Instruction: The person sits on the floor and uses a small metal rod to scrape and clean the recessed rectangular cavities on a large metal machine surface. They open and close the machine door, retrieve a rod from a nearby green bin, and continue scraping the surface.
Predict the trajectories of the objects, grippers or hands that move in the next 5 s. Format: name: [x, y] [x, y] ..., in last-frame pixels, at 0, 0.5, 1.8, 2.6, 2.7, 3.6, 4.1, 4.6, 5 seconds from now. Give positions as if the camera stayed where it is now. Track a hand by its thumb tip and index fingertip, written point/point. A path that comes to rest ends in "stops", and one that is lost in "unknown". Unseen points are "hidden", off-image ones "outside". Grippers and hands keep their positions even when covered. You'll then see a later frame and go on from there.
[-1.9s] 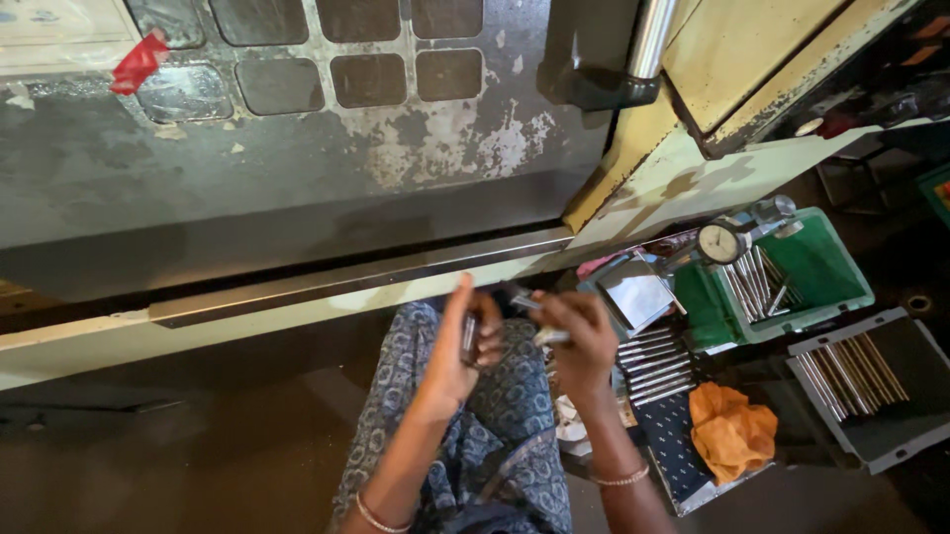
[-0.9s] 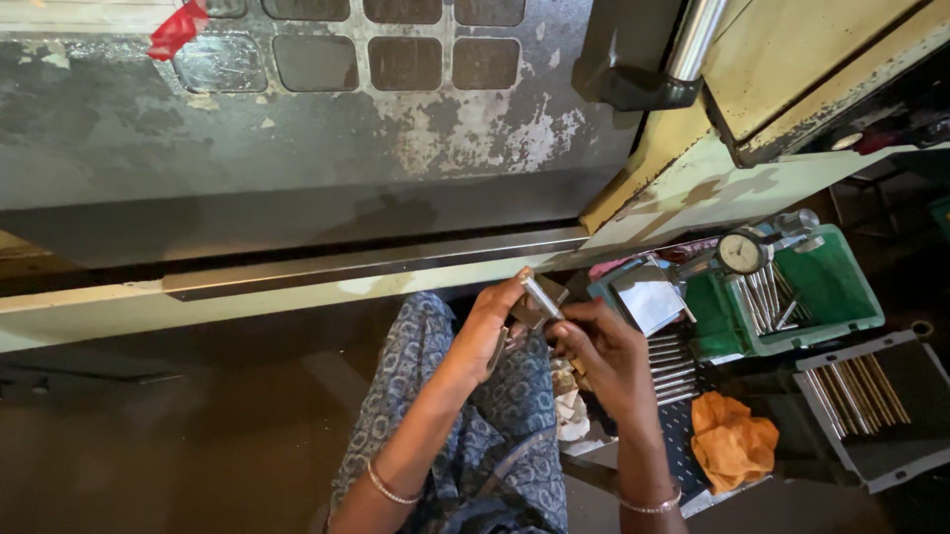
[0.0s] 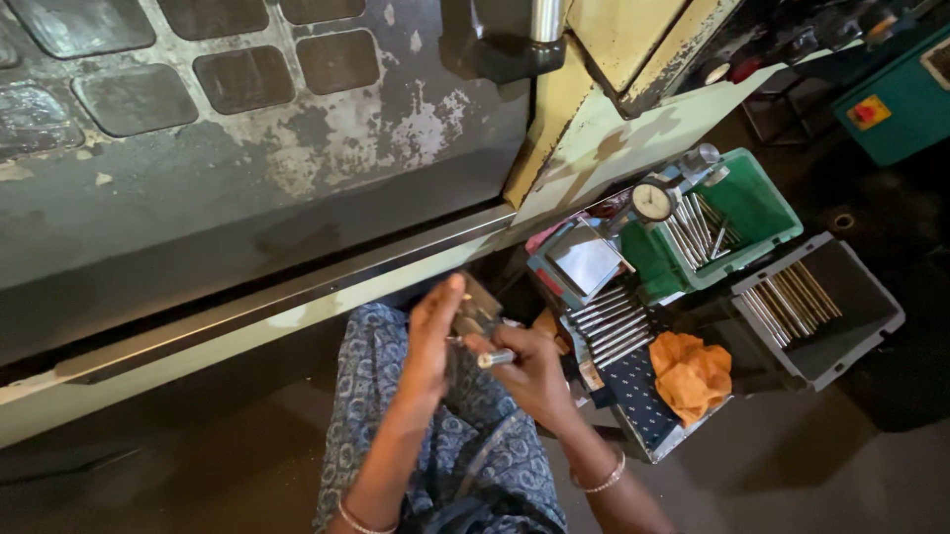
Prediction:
polished steel rod: [496, 357] [447, 316] [604, 232] [688, 223] hidden hidden hidden hidden hidden
flat dark metal gauge: [475, 311] [441, 334] [512, 325] [547, 341] [544, 347] [549, 334] [552, 340] hidden hidden
left hand: [454, 287]/[466, 300] [417, 283]/[443, 286] [501, 308]/[502, 298] [547, 327]/[553, 324] [543, 335]/[550, 330] [548, 340]/[556, 339] [558, 340]/[565, 341] [695, 301]/[689, 262] [711, 299]/[676, 254]
right hand: [475, 346]/[497, 356] [459, 330]/[468, 310] [608, 246]/[617, 233] [677, 211]/[683, 233] [711, 209]/[723, 223] [674, 224]/[680, 214] [658, 242]/[672, 216] [664, 235]/[671, 228] [659, 242]/[665, 220]

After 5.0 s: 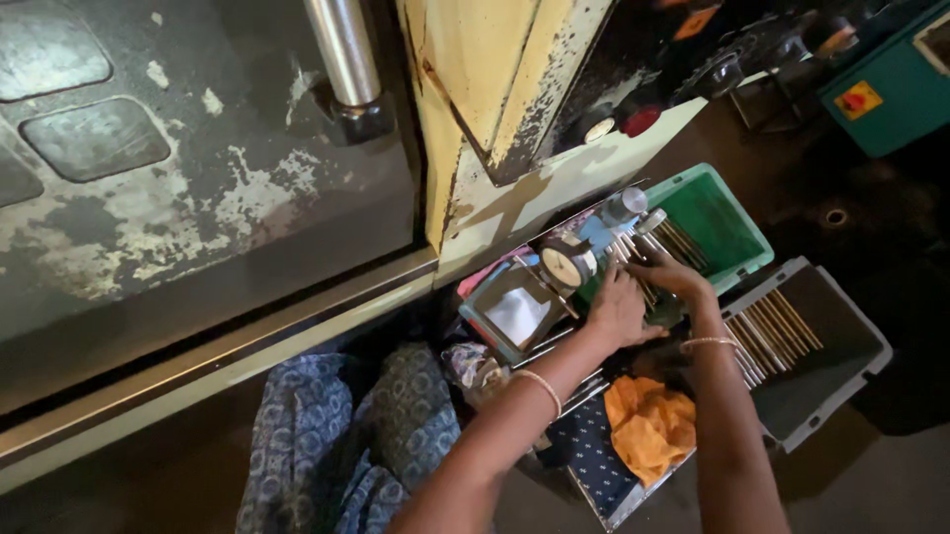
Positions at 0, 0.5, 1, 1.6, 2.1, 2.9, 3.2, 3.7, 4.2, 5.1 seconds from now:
slim brownish metal rod: hidden hidden [578, 381] [539, 374] [475, 414] [344, 265] [221, 82] [233, 75] [208, 104] [221, 100]
left hand: [669, 333]/[632, 280] [554, 407]/[565, 374] [552, 411]/[544, 386] [532, 405]/[528, 370] [447, 489]/[460, 450] [137, 154]/[82, 105] [122, 39]/outside [155, 53]/outside [141, 56]/outside [141, 51]/outside
right hand: [615, 265]/[624, 237] [652, 225]/[652, 215] [574, 363]/[592, 365] [560, 351]/[560, 372] [504, 385]/[480, 392] [303, 245]/[289, 223] [195, 73]/[160, 10] [208, 65]/[170, 5] [176, 89]/[146, 19] [199, 81]/[198, 51]

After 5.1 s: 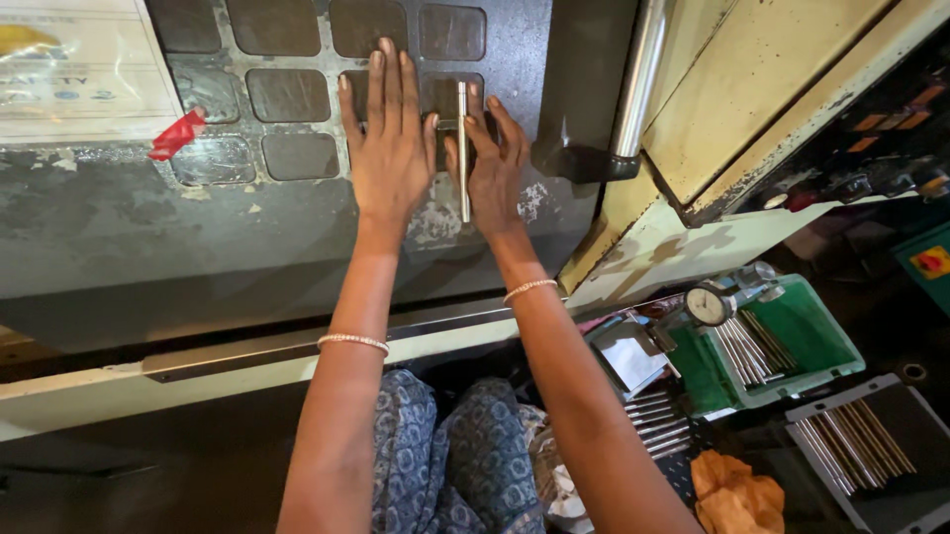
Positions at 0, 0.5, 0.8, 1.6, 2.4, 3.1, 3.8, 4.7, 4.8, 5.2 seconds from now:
slim brownish metal rod: [463, 151] [459, 161] [470, 154] [458, 174] [471, 158] [454, 174] [462, 166] [457, 173] [462, 169] [479, 177]
left hand: [433, 114]/[400, 57] [433, 113]/[402, 56] [432, 113]/[402, 56] [415, 116]/[388, 58] stops
right hand: [449, 138]/[470, 120] [450, 161]/[455, 127] [459, 143]/[471, 120] [444, 159]/[448, 140] [456, 143]/[470, 123] [448, 165]/[446, 139] [450, 153]/[452, 129] [441, 161]/[444, 147] [445, 157]/[452, 141] [467, 150]/[477, 146]

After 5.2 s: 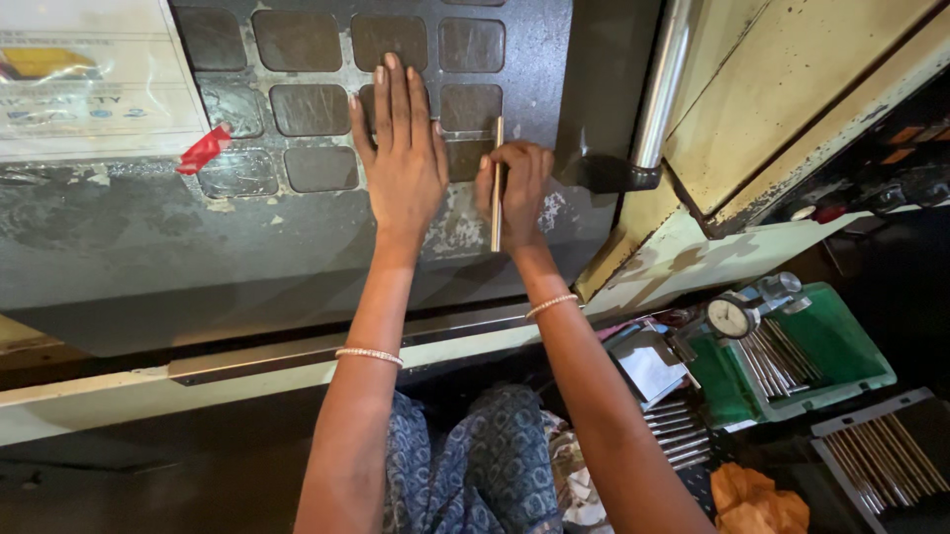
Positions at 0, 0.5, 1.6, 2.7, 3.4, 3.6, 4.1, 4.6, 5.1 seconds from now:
slim brownish metal rod: [497, 184] [493, 171] [499, 181] [537, 162] [512, 138] [501, 149] [511, 141] [524, 145] [536, 149]
left hand: [433, 126]/[407, 72] [433, 126]/[407, 73] [434, 126]/[406, 72] [433, 135]/[415, 75] [437, 134]/[418, 74] [441, 130]/[417, 74] [437, 135]/[420, 76] [473, 130]/[431, 69] [483, 96]/[422, 55]
right hand: [486, 157]/[496, 154] [480, 154]/[489, 142] [489, 155]/[496, 151] [518, 138]/[522, 137] [494, 109]/[495, 112] [472, 122]/[479, 124] [494, 105]/[503, 104] [519, 116]/[529, 105] [540, 117]/[542, 110]

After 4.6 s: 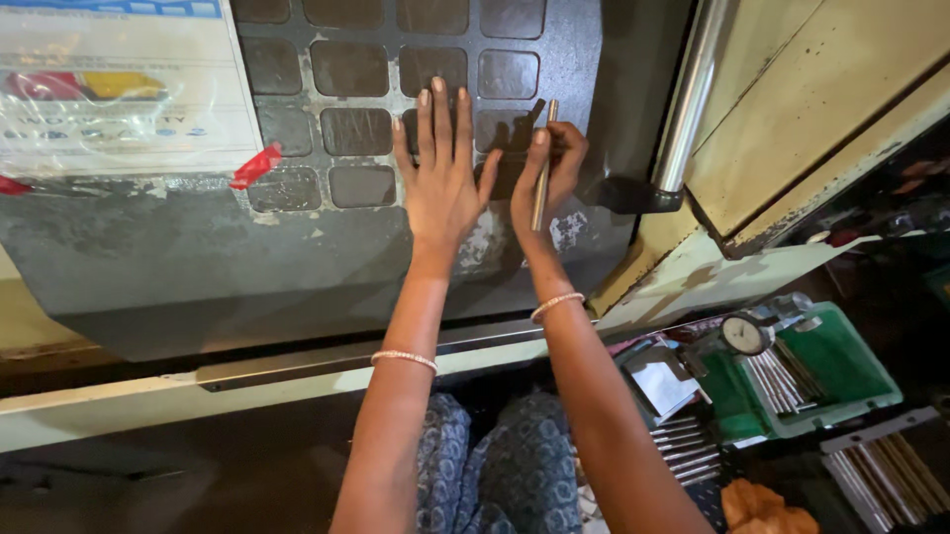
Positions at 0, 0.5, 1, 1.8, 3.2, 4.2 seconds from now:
slim brownish metal rod: [545, 165] [556, 169] [526, 184] [523, 174] [527, 182] [549, 148]
left hand: [497, 150]/[459, 93] [508, 118]/[451, 79] [479, 137]/[452, 77] [497, 126]/[456, 77] [492, 122]/[455, 77] [483, 123]/[455, 72]
right hand: [541, 138]/[550, 127] [562, 140]/[562, 133] [525, 155]/[527, 147] [517, 144]/[529, 135] [524, 154]/[523, 145] [537, 137]/[565, 123]

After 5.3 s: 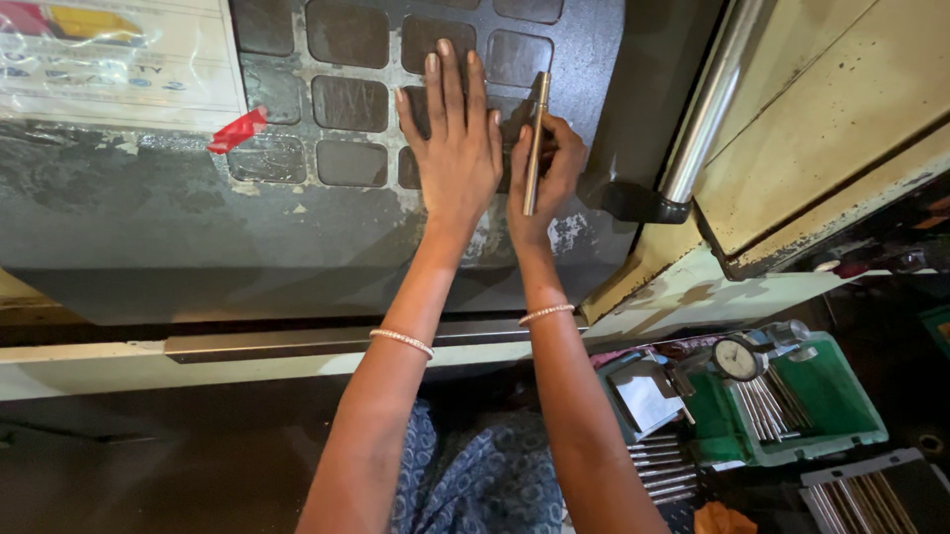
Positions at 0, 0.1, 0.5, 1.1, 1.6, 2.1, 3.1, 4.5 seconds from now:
slim brownish metal rod: [536, 144] [536, 142] [534, 154] [534, 154] [527, 153] [520, 177] stops
right hand: [523, 131]/[544, 116] [524, 132]/[545, 117] [524, 137]/[544, 117] [527, 136]/[543, 114] [519, 136]/[534, 111] [509, 162]/[523, 140] stops

